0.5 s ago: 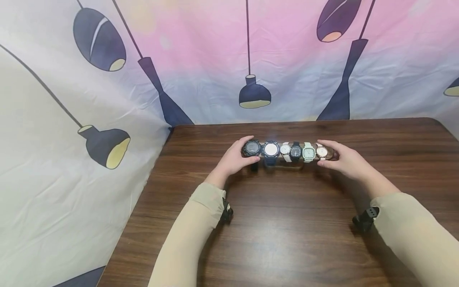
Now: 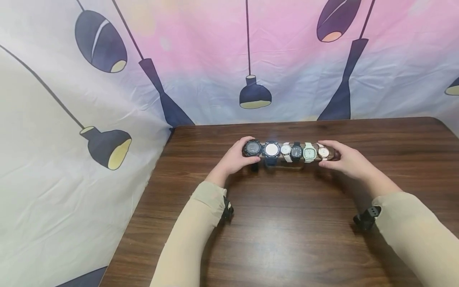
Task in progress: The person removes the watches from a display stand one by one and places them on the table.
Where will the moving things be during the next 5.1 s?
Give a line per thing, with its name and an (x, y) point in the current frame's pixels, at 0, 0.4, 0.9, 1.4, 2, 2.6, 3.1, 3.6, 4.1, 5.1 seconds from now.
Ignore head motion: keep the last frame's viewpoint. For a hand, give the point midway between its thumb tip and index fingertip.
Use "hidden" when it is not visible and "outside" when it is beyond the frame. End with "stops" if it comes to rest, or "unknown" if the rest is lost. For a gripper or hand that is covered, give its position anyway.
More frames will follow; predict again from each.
rose-gold watch with white strap: (323, 152) (323, 153) (328, 154) (334, 154) (339, 159) (340, 170) (330, 180) (320, 187) (315, 189) (313, 188)
right hand: (314, 153) (313, 153) (318, 154) (323, 153) (329, 159) (332, 170) (324, 180) (316, 188) (312, 190) (311, 190)

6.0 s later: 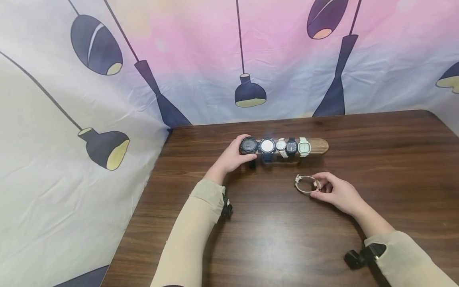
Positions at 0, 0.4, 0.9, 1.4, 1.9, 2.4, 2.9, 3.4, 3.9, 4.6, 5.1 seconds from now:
right hand: (307, 187) (306, 187) (305, 189) (305, 188) (307, 189) (306, 190) (308, 188) (310, 185) (313, 178) (311, 168) (312, 160)

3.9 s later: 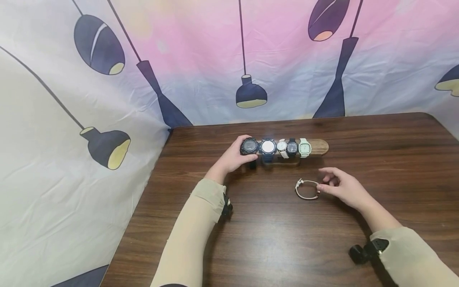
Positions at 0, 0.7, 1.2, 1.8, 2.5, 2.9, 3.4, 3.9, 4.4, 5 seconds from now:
right hand: (314, 179) (312, 169) (313, 161) (313, 151) (308, 149) (304, 149) (301, 150) stops

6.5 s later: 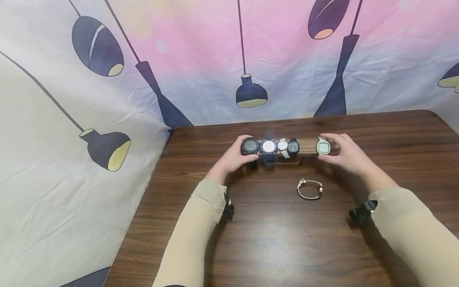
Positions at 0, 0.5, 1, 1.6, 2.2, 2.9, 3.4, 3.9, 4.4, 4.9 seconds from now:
mint green digital watch: (323, 147) (325, 147) (327, 147) (327, 147) (332, 149) (334, 157) (337, 161) (338, 164) (332, 165) (324, 166)
right hand: (316, 147) (315, 148) (317, 147) (318, 147) (323, 150) (328, 157) (331, 161) (335, 165) (331, 167) (325, 167)

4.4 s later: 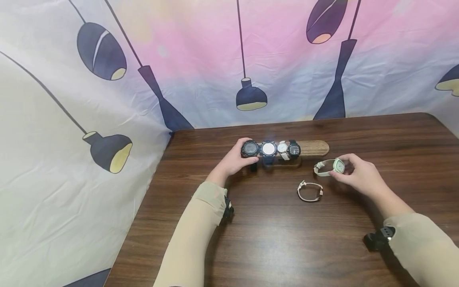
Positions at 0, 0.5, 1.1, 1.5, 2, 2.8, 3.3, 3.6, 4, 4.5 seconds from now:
mint green digital watch: (331, 167) (323, 167) (313, 168) (308, 169) (302, 171) (292, 176) (288, 178) (285, 180) (283, 184) (282, 188)
right hand: (331, 168) (324, 168) (314, 169) (309, 170) (302, 172) (295, 176) (291, 178) (289, 180) (287, 184) (286, 188)

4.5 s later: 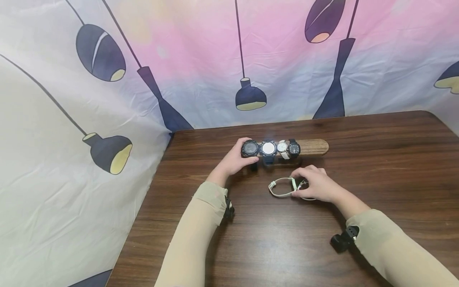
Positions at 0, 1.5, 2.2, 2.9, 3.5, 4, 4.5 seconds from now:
right hand: (286, 188) (290, 179) (292, 168) (296, 156) (296, 148) (292, 149) (287, 149)

